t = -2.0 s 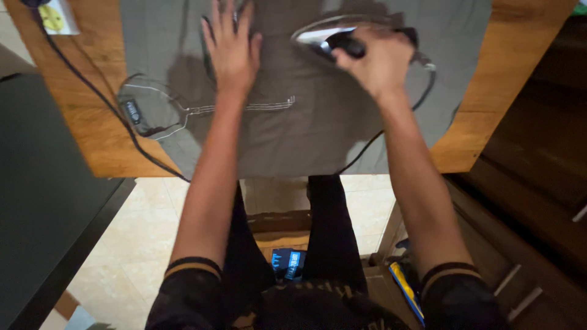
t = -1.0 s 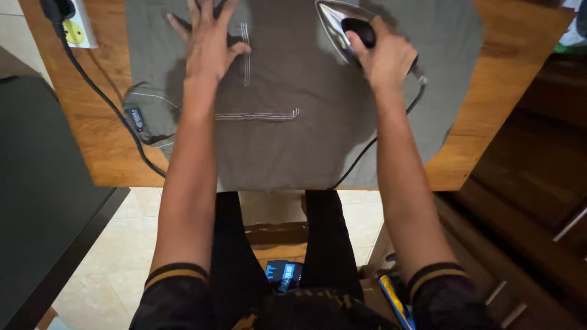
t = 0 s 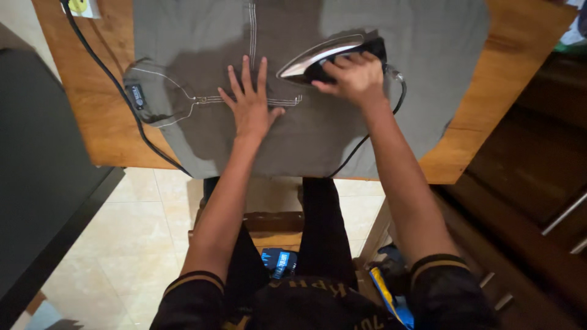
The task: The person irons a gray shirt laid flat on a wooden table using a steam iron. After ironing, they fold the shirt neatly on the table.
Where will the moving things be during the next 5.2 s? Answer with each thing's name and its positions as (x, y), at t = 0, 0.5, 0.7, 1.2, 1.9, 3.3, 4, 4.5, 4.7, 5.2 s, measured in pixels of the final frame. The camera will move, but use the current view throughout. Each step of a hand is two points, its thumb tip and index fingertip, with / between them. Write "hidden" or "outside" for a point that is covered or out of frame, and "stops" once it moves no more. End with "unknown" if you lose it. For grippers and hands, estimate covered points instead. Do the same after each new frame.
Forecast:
black and silver steam iron: (334, 62) (325, 40) (318, 44) (302, 35) (301, 52) (306, 56) (291, 76) (274, 77) (271, 66) (240, 53)
left hand: (282, 113)/(263, 59) (265, 100)/(237, 69) (266, 93)/(236, 62) (260, 88)/(232, 56) (259, 98)/(225, 50) (235, 81)/(206, 44) (206, 71)/(177, 60) (201, 80)/(169, 55) (206, 84)/(174, 58) (232, 87)/(213, 76)
right hand: (314, 82)/(325, 65) (317, 44)/(335, 33) (293, 57)/(306, 43) (290, 41)/(304, 23) (287, 82)/(294, 61) (284, 65)/(297, 44) (276, 90)/(289, 75) (256, 95)/(263, 73) (257, 75)/(276, 62) (223, 67)/(232, 40)

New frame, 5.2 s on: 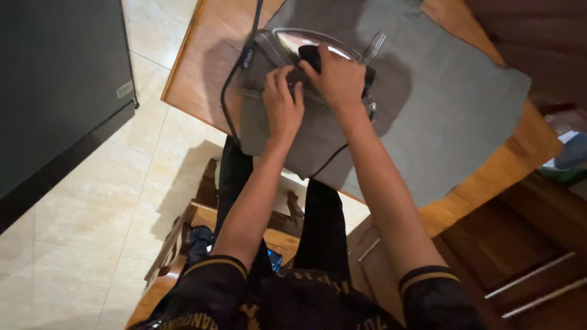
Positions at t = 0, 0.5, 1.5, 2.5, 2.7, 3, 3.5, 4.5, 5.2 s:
black and silver steam iron: (322, 60) (309, 43) (307, 54) (313, 62) (312, 63) (305, 54) (305, 16) (335, 66) (344, 69)
left hand: (300, 84)/(290, 68) (287, 90)/(284, 61) (250, 73)/(243, 49) (253, 72)/(239, 39) (253, 67)/(237, 38) (256, 64)/(232, 37) (270, 68)/(224, 41) (299, 66)/(293, 42) (316, 75)/(311, 44)
right hand: (300, 64)/(321, 46) (298, 42)/(321, 31) (292, 66)/(304, 48) (297, 72)/(310, 56) (293, 81)/(301, 63) (282, 63)/(295, 45) (290, 10)/outside (337, 57)/(352, 58) (351, 56)/(364, 63)

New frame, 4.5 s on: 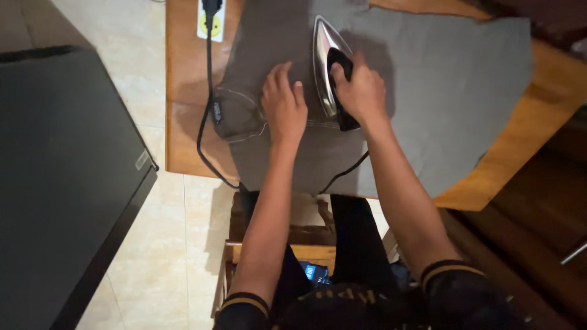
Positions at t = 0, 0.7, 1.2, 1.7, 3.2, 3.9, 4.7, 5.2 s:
black and silver steam iron: (335, 73) (343, 72) (342, 85) (326, 73) (295, 60) (295, 68) (355, 62) (353, 71)
left hand: (300, 85)/(288, 65) (318, 86)/(304, 59) (302, 75)/(292, 52) (269, 64)/(261, 25) (313, 107)/(294, 82) (314, 112)/(294, 89) (361, 109)/(344, 85) (358, 114)/(345, 89)
right hand: (334, 65)/(348, 60) (346, 58)/(361, 59) (338, 82)/(354, 75) (319, 70)/(335, 55) (290, 60)/(305, 50) (290, 69)/(308, 56) (360, 59)/(365, 64) (358, 64)/(364, 65)

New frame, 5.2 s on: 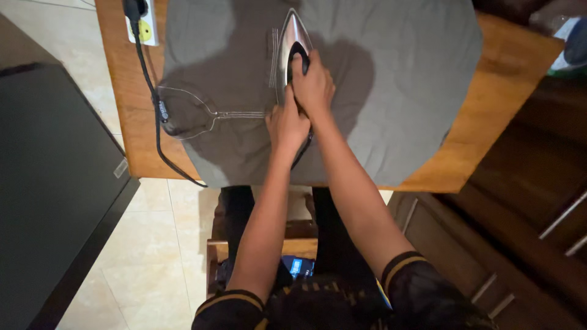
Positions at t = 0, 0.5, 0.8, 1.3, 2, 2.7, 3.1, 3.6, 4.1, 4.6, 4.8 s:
black and silver steam iron: (295, 62) (300, 81) (316, 65) (330, 58) (360, 54) (363, 57) (365, 66) (368, 70) (385, 64) (374, 61) (374, 61)
left hand: (308, 106)/(290, 82) (279, 98)/(274, 78) (293, 97)/(278, 71) (288, 103)/(281, 72) (303, 111)/(300, 78) (371, 99)/(368, 70) (375, 103)/(375, 75) (379, 105)/(376, 80) (375, 96)/(368, 89) (237, 84)/(226, 65) (168, 72)/(150, 53)
right hand: (298, 56)/(308, 55) (303, 76)/(313, 77) (322, 53)/(335, 51) (341, 42)/(357, 34) (376, 44)/(383, 44) (377, 59)/(375, 65) (382, 64)/(382, 69) (381, 72)/(386, 78) (384, 70)/(411, 50) (269, 86)/(275, 57) (205, 65)/(200, 41)

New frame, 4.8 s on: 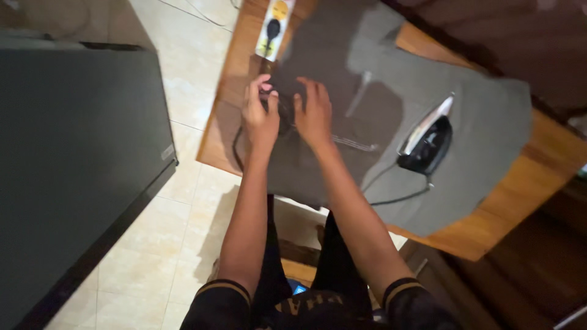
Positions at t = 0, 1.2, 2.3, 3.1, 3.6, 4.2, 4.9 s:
black power plug with cord: (272, 29) (259, 22) (260, 15) (263, 7) outside (261, 4) (237, 34)
white power strip with colored sockets: (277, 16) outside outside outside outside outside outside
left hand: (271, 94)/(266, 78) (238, 32)/outside (249, 27)/outside (254, 27)/outside outside (243, 53)/(239, 39) (203, 64)/(198, 58)
right hand: (297, 96)/(301, 78) (245, 13)/(262, 13) (248, 8)/(262, 10) (256, 6)/(271, 9) outside (267, 18)/(264, 16) (238, 42)/(252, 36)

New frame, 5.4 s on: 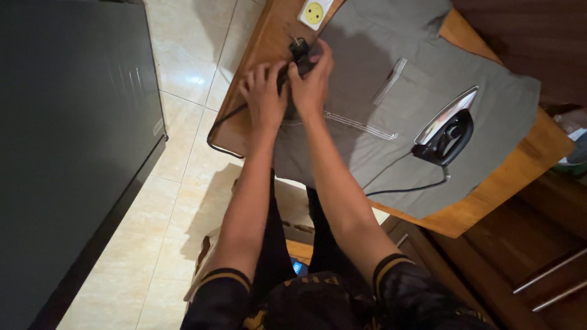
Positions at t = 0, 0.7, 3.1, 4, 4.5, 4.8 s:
black power plug with cord: (300, 50) outside stops
white power strip with colored sockets: (316, 10) (316, 10) outside outside outside outside
left hand: (287, 84)/(280, 62) (418, 134)/(426, 118) (257, 14)/outside (259, 19)/outside (332, 74)/(334, 52) (386, 142)/(401, 131)
right hand: (293, 63)/(323, 38) (452, 133)/(474, 132) outside (286, 13)/outside (338, 76)/(361, 52) (422, 148)/(437, 149)

